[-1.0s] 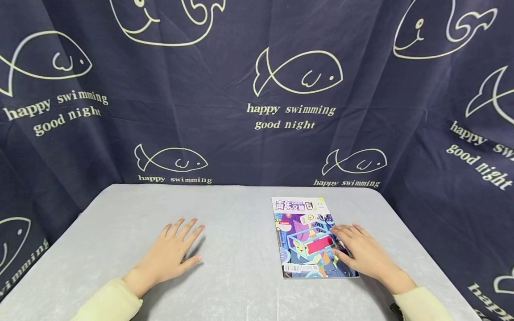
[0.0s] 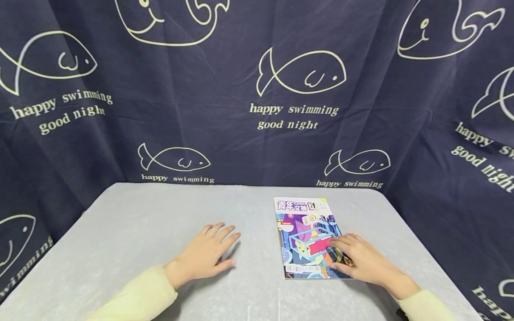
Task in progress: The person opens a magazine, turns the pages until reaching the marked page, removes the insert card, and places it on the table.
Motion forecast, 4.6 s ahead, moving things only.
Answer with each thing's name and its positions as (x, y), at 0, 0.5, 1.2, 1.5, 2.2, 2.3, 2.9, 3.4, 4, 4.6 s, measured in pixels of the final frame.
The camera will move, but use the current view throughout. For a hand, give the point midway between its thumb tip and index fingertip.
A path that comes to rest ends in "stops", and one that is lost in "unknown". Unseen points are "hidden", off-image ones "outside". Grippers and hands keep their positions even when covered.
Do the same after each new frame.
left hand: (242, 248) (257, 252) (274, 256) (281, 258) (292, 263) (294, 265) stops
right hand: (335, 256) (336, 263) (339, 267) (341, 268) (342, 270) (342, 270) (343, 270) (344, 266) stops

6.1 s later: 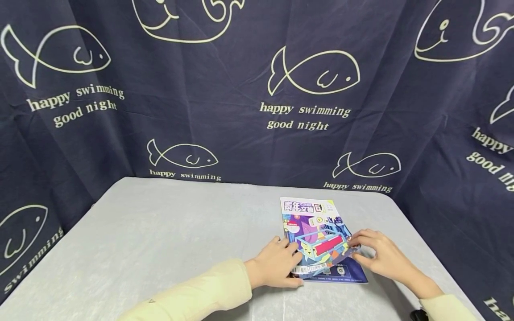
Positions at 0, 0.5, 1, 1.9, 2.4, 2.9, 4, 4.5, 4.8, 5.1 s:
colorful magazine: (320, 238) (319, 238) (319, 238) (317, 238) (317, 238) (317, 237) (314, 237) (309, 237) stops
left hand: (306, 272) (311, 271) (309, 267) (311, 258) (310, 254) (309, 253) (303, 255) (300, 257) stops
right hand: (357, 253) (354, 246) (354, 243) (354, 236) (346, 249) (344, 259) (346, 271) stops

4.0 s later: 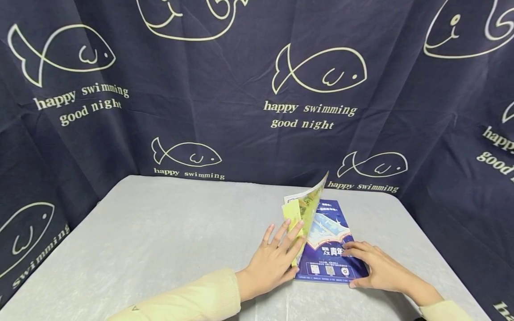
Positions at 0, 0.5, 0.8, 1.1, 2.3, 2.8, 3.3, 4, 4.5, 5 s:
colorful magazine: (317, 237) (312, 237) (310, 237) (309, 237) (305, 237) (302, 237) (302, 236) (297, 238) stops
left hand: (307, 256) (303, 257) (301, 256) (299, 256) (295, 259) (295, 261) (296, 264) (295, 267) (295, 268) (299, 268)
right hand: (350, 272) (353, 274) (354, 274) (353, 274) (358, 269) (362, 268) (363, 265) (363, 262) (362, 257) (360, 252)

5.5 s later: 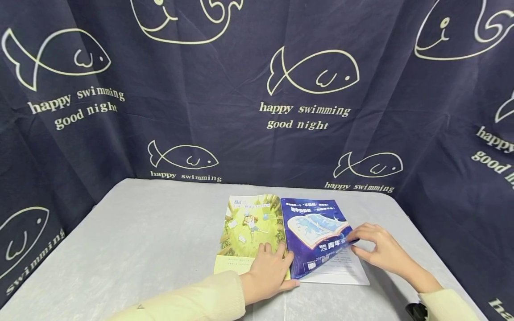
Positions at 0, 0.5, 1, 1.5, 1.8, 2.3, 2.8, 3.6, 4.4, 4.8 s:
left hand: (300, 270) (302, 269) (301, 267) (301, 265) (302, 263) (301, 261) (302, 258) stops
right hand: (356, 246) (355, 243) (355, 243) (357, 233) (358, 232) (353, 242) (350, 250) (348, 266) (349, 272) (349, 275)

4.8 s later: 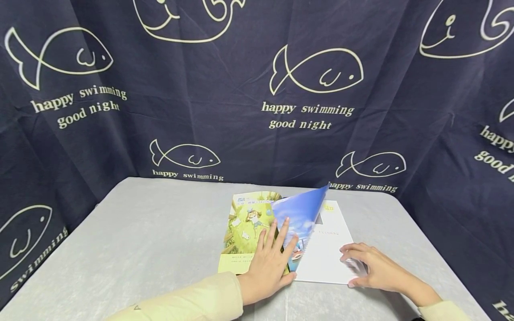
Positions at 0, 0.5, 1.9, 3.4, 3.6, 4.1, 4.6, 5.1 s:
left hand: (303, 256) (304, 261) (295, 265) (294, 268) (294, 267) (298, 269) (305, 268) (304, 266)
right hand: (351, 275) (351, 276) (360, 271) (360, 257) (360, 254) (359, 247) (356, 245) (356, 243)

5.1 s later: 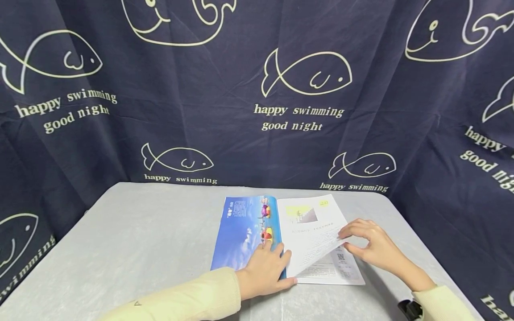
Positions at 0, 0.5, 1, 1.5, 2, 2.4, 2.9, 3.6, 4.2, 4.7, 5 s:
left hand: (298, 268) (298, 265) (298, 262) (299, 259) (298, 256) (299, 257) (299, 258) (298, 260) stops
right hand: (348, 243) (347, 234) (348, 236) (344, 251) (342, 264) (342, 268) (342, 273) (344, 275) (346, 272) (349, 268) (350, 265)

